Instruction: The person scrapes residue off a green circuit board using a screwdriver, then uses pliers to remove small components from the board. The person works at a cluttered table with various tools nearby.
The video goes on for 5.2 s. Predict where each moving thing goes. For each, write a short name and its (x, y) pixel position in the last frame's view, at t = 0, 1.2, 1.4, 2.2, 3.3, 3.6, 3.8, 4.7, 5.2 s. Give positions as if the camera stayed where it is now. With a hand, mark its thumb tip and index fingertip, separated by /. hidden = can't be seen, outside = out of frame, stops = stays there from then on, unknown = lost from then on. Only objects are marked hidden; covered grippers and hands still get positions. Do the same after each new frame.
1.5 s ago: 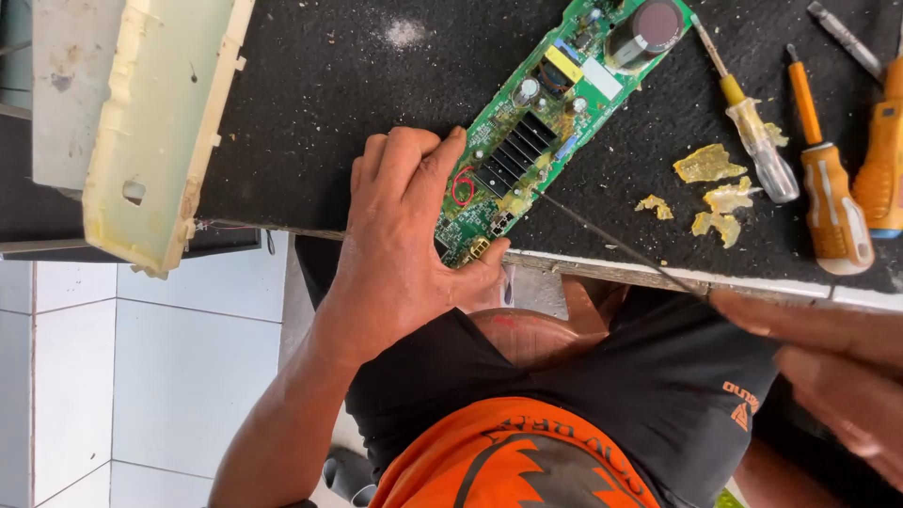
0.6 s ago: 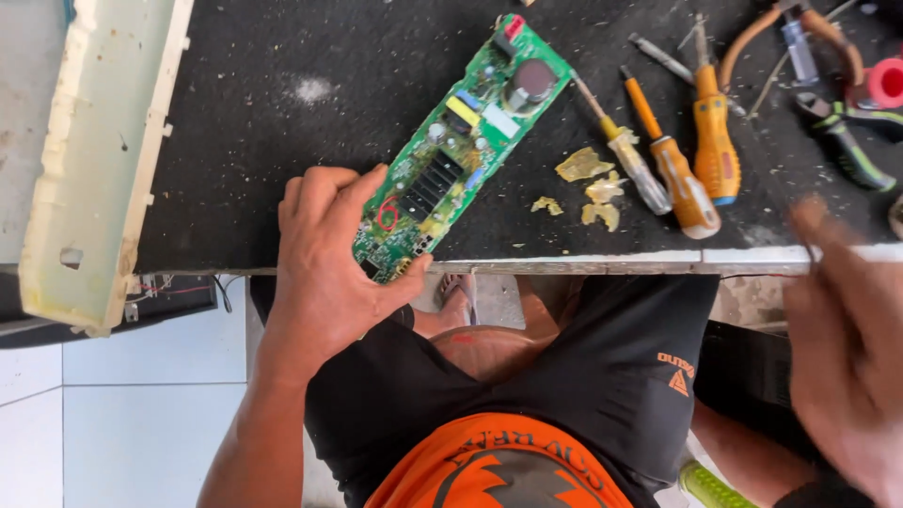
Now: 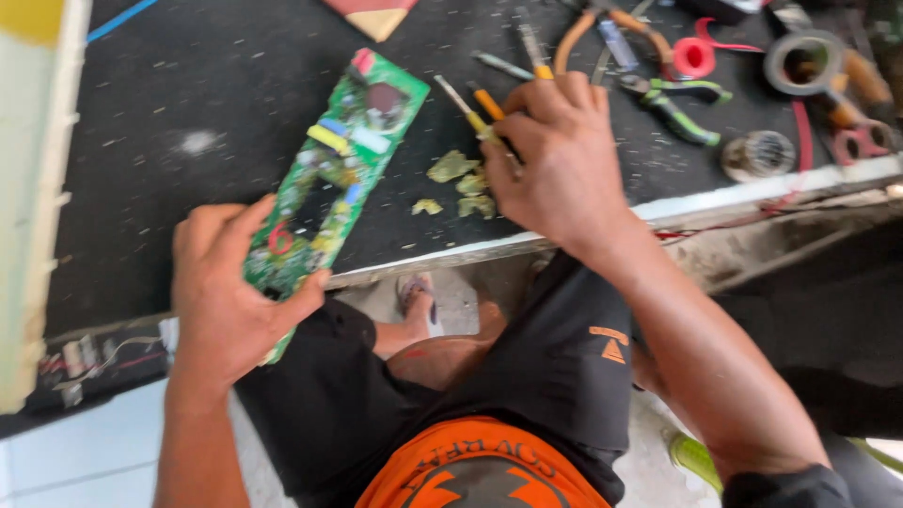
green circuit board: (327, 198) (303, 206) (303, 206) (307, 192) (313, 196) stops
clear tester screwdriver with yellow collar: (490, 138) (367, 391) (431, 323) (417, 239) (414, 238) (425, 244) (420, 241) (427, 235) (419, 223)
left hand: (316, 271)/(270, 201) (296, 390)/(307, 367) (289, 330)/(231, 276) (319, 274)/(243, 199) (326, 273)/(248, 203) stops
right hand: (484, 140)/(501, 136) (382, 410)/(355, 387) (438, 347)/(412, 318) (387, 255)/(356, 231) (358, 244)/(338, 238) (373, 252)/(353, 244) (365, 241)/(347, 239) (359, 236)/(341, 233) (346, 229)/(335, 228)

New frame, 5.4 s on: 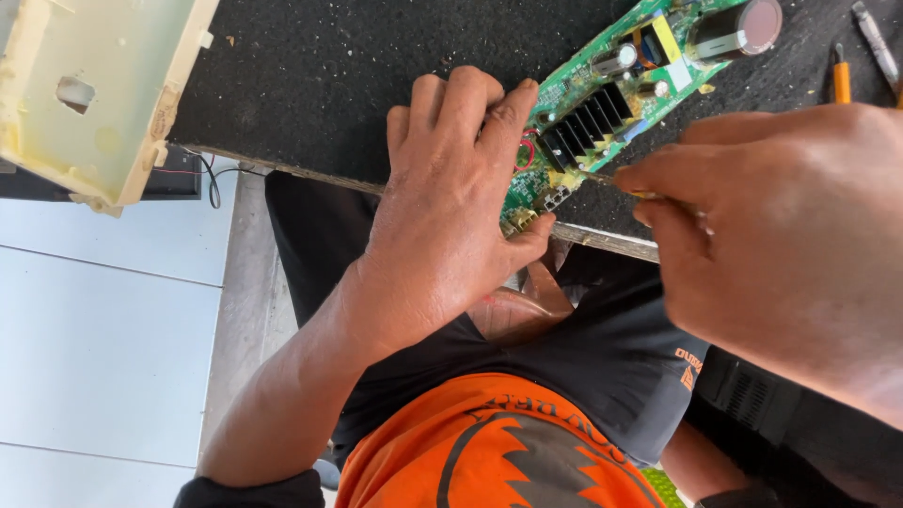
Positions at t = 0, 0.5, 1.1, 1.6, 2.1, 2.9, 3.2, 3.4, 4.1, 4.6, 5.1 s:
green circuit board: (597, 119) (618, 117) (632, 115) (632, 106) (638, 108) (635, 114) (633, 114) (631, 111) (617, 121) (607, 120) (600, 118)
clear tester screwdriver with yellow collar: (649, 195) (629, 220) (631, 223) (623, 214) (615, 212) (599, 210) (602, 209) (615, 203) (635, 251) (665, 216) (652, 218)
left hand: (546, 224)/(530, 91) (548, 214)/(545, 90) (552, 211)/(561, 77) (557, 210)/(569, 68) (561, 207)/(570, 63) (564, 220)/(572, 73) (559, 223)/(572, 75) (556, 222)/(569, 73) (553, 212)/(564, 72) (555, 217)/(549, 79) (560, 215)/(540, 74)
right hand: (659, 195)/(620, 187) (653, 256)/(634, 225) (643, 259)/(645, 223) (626, 251)/(634, 216) (615, 252)/(628, 217) (598, 259)/(611, 221) (604, 255)/(611, 220) (623, 253)/(623, 211) (652, 285)/(647, 251) (682, 232)/(670, 220) (660, 233)/(655, 217)

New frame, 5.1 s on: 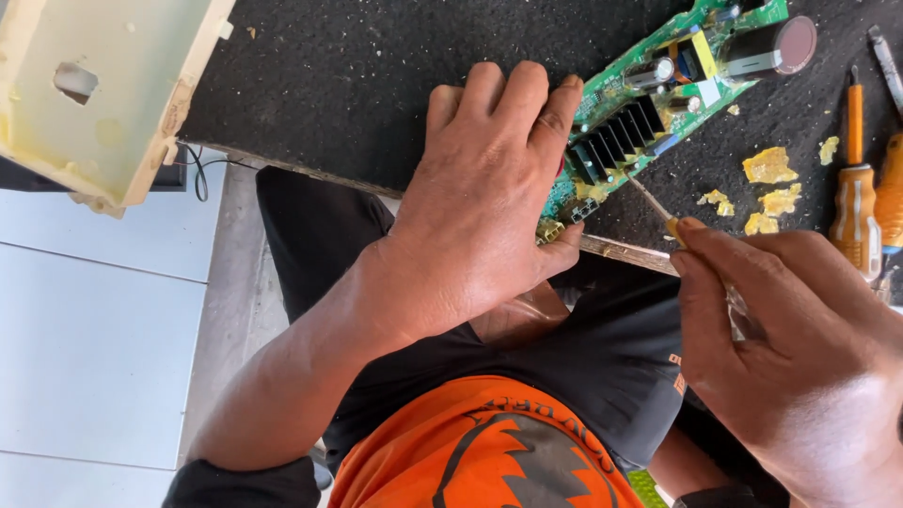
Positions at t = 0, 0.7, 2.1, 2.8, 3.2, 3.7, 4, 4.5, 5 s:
green circuit board: (631, 130) (624, 129) (627, 125) (637, 130) (650, 126) (642, 129) (649, 129) (637, 136) (640, 134)
clear tester screwdriver with yellow collar: (680, 233) (665, 221) (672, 222) (676, 229) (676, 263) (765, 237) (742, 225) (740, 215) (720, 220)
left hand: (581, 224)/(572, 82) (582, 224)/(568, 78) (585, 218)/(571, 73) (584, 218)/(579, 77) (585, 220)/(600, 91) (581, 216)/(612, 81) (580, 221)/(599, 84) (572, 233)/(590, 96) (572, 226)/(592, 94)
right hand: (688, 248)/(683, 232) (678, 223)/(667, 211) (681, 229)/(678, 209) (693, 232)/(679, 218) (683, 278)/(684, 253) (764, 255)/(757, 213) (746, 230)/(739, 203) (734, 194)/(718, 193) (727, 231)/(718, 219)

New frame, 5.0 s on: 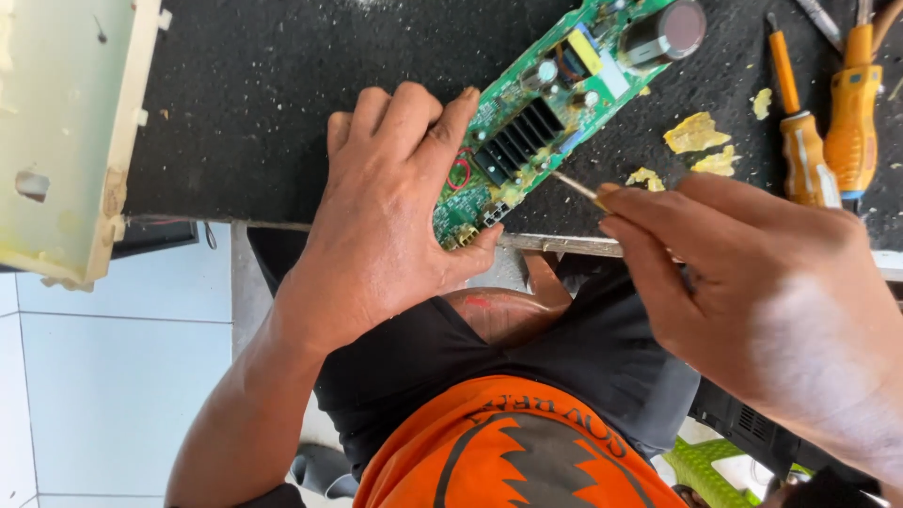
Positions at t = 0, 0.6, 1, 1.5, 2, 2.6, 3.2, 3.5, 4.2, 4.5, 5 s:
clear tester screwdriver with yellow collar: (610, 209) (628, 209) (631, 197) (576, 224) (569, 210) (560, 205) (567, 192) (569, 181) (559, 195) (560, 192) (566, 183)
left hand: (494, 232)/(470, 109) (496, 234)/(475, 106) (496, 236)/(472, 110) (497, 235)/(475, 100) (499, 226)/(480, 97) (496, 229)/(480, 94) (498, 232)/(477, 95) (495, 231)/(475, 94) (515, 239)/(474, 98) stops
right hand: (617, 219)/(609, 208) (631, 199)/(617, 192) (616, 183)/(609, 182) (587, 261)/(581, 229) (576, 246)/(567, 222) (545, 252)/(558, 221) (568, 227)/(565, 198) (582, 218)/(570, 189) (549, 253)/(566, 203) (547, 250)/(564, 198) (566, 238)/(571, 192)

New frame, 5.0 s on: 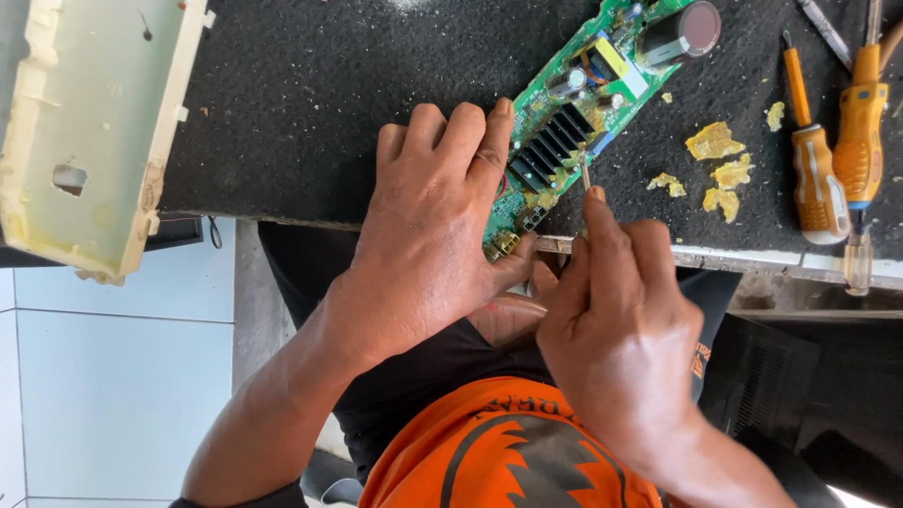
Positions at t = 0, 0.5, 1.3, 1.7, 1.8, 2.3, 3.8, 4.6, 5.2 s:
green circuit board: (564, 138) (563, 147) (562, 157) (561, 159) (558, 161) (559, 164) (556, 172) stops
clear tester screwdriver with yellow collar: (588, 188) (605, 192) (596, 239) (585, 236) (581, 235) (597, 227) (589, 222) (588, 221) (580, 214)
left hand: (536, 239)/(504, 103) (526, 238)/(504, 107) (503, 250)/(502, 102) (503, 247)/(507, 115) (504, 248)/(507, 118) (527, 259)/(507, 117) (497, 247)/(506, 113) stops
right hand: (587, 241)/(594, 196) (632, 230)/(614, 187) (632, 278)/(611, 240) (612, 280)/(603, 239) (606, 280)/(598, 239) (629, 258)/(609, 227) (625, 244)/(602, 217) (630, 233)/(604, 219) (637, 218)/(592, 214)

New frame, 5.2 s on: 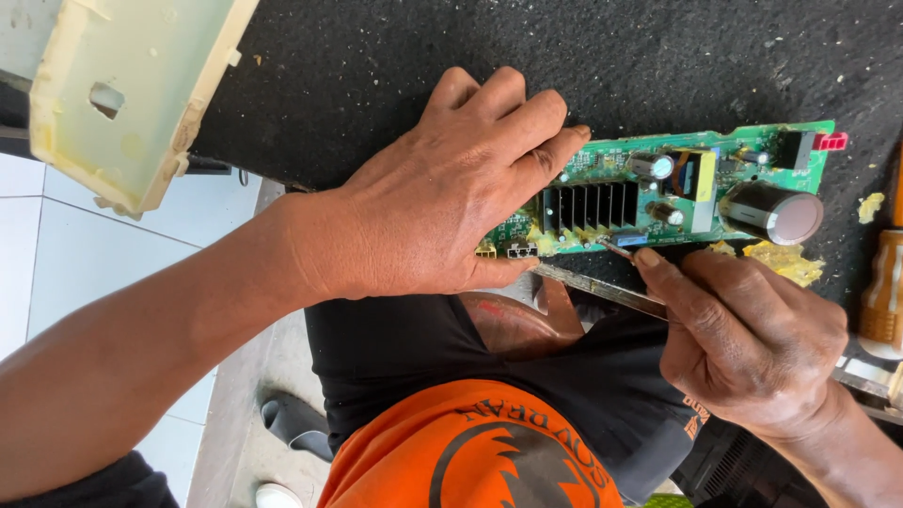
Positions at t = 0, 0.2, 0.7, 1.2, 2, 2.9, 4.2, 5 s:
green circuit board: (614, 200) (614, 204) (610, 202) (610, 200) (608, 199) (610, 200) (648, 200) (641, 200)
clear tester screwdriver with yellow collar: (629, 255) (634, 260) (632, 265) (625, 254) (636, 255) (627, 254) (648, 349) (608, 311)
left hand: (527, 268)/(575, 127) (532, 267)/(577, 127) (529, 264)/(575, 129) (531, 269)/(570, 130) (532, 267)/(580, 125) (531, 269)/(573, 126) (571, 276)/(599, 140) (573, 275)/(589, 148)
right hand: (692, 277)/(643, 260) (708, 291)/(651, 257) (669, 285)/(651, 264) (681, 267)/(639, 260) (670, 272)/(652, 253) (686, 268)/(648, 259) (652, 370)/(662, 344) (634, 358)/(620, 321)

